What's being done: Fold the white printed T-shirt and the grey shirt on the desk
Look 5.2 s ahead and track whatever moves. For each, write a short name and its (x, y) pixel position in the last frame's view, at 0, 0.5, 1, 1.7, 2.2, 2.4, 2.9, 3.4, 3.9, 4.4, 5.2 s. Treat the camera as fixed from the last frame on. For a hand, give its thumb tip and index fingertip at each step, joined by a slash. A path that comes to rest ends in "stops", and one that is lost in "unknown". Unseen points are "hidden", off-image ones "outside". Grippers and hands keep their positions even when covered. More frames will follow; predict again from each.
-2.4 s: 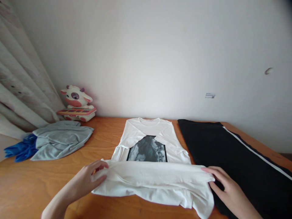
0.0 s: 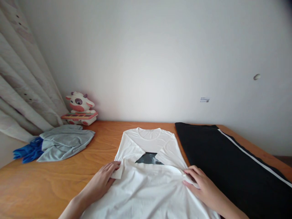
white printed T-shirt: (150, 179) (150, 176) (148, 171) (149, 168) (150, 160) (150, 164) (151, 161) (150, 157) (150, 155) (149, 151) (148, 164)
left hand: (113, 176)/(120, 169) (113, 157)/(116, 157) unknown
right hand: (185, 181)/(182, 174) (190, 165)/(191, 172) (181, 141)/(182, 138) (179, 141)/(176, 140) (180, 130)/(177, 126) (178, 135)/(178, 131) (189, 174)/(197, 181) (198, 175)/(197, 179) (201, 173)/(200, 175) (198, 164)/(194, 160) (210, 193)/(206, 194)

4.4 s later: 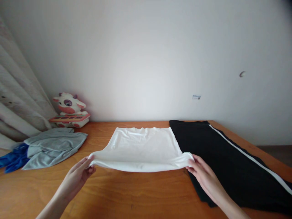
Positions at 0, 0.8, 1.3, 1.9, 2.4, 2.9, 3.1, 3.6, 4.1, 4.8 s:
white printed T-shirt: (143, 151) (142, 163) (142, 171) (142, 171) (141, 168) stops
left hand: (97, 158)/(95, 159) (87, 175)/(86, 169) (97, 186)/(98, 174) (114, 211)/(123, 182) unknown
right hand: (189, 161)/(187, 156) (201, 186)/(197, 188) (193, 182)/(189, 181) (175, 189)/(175, 168) unknown

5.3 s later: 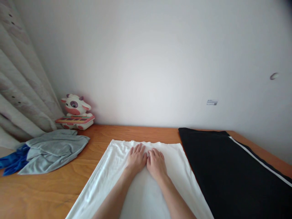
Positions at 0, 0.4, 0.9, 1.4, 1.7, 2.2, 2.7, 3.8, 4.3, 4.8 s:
left hand: (145, 153)/(145, 147) (145, 151)/(140, 142) (143, 150)/(139, 142) (141, 149)/(138, 142) (133, 145)/(134, 141) (127, 145)/(124, 141) (113, 144)/(116, 143) (132, 147)/(133, 142) (138, 154)/(138, 145) (139, 162)/(139, 153)
right hand: (150, 156)/(148, 152) (147, 157)/(147, 151) (144, 157)/(148, 149) (149, 153)/(153, 145) (151, 153)/(155, 145) (159, 151)/(163, 143) (168, 149)/(170, 144) (173, 148)/(171, 145) (154, 142)/(147, 143) (149, 151)/(146, 152)

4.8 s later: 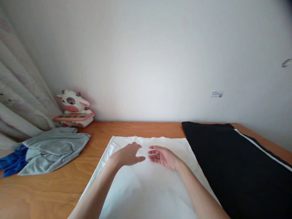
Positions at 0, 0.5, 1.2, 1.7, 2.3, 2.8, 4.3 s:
left hand: (144, 159)/(143, 148) (143, 183)/(147, 160) (137, 186)/(146, 161) (137, 186)/(146, 161) (126, 179)/(136, 155) (117, 170)/(124, 150) (126, 164)/(131, 155)
right hand: (154, 147)/(151, 148) (149, 161)/(148, 160) (148, 193)/(138, 170) (160, 189)/(147, 163) (174, 177)/(161, 155) (184, 170)/(175, 150) (172, 166)/(165, 156)

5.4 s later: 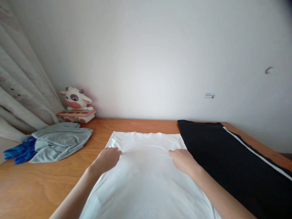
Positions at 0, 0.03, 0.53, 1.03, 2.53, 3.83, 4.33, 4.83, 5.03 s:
right hand: (178, 156)/(172, 157) (178, 157)/(172, 157) (184, 177)/(175, 177) (171, 204)/(164, 204) (156, 157)/(147, 156) (158, 175)/(158, 158) (158, 163)/(159, 148) (165, 144)/(167, 139) (167, 142)/(170, 136)

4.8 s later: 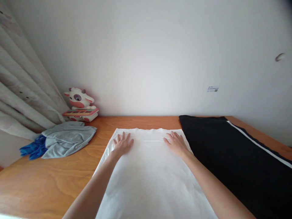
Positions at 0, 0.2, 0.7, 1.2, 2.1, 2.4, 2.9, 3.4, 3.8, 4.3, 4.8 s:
white printed T-shirt: (149, 173) (149, 173) (148, 162) (149, 159) (164, 161) (222, 156) (231, 154) stops
left hand: (131, 140)/(129, 134) (130, 138)/(126, 132) (124, 133)/(120, 131) (129, 136)/(127, 135) (140, 127)/(138, 127) (198, 97)/(197, 91) (189, 168)/(193, 161) (148, 146)/(149, 140) (147, 147)/(150, 143) (100, 138)/(108, 135) (73, 151)/(84, 140)
right hand: (166, 139)/(168, 135) (168, 137)/(172, 131) (172, 134)/(175, 131) (171, 134)/(172, 135) (197, 146)/(197, 149) (277, 143)/(277, 145) (266, 172)/(266, 169) (163, 142)/(165, 136) (165, 140)/(164, 138) (164, 142)/(164, 141) (163, 143)/(164, 141)

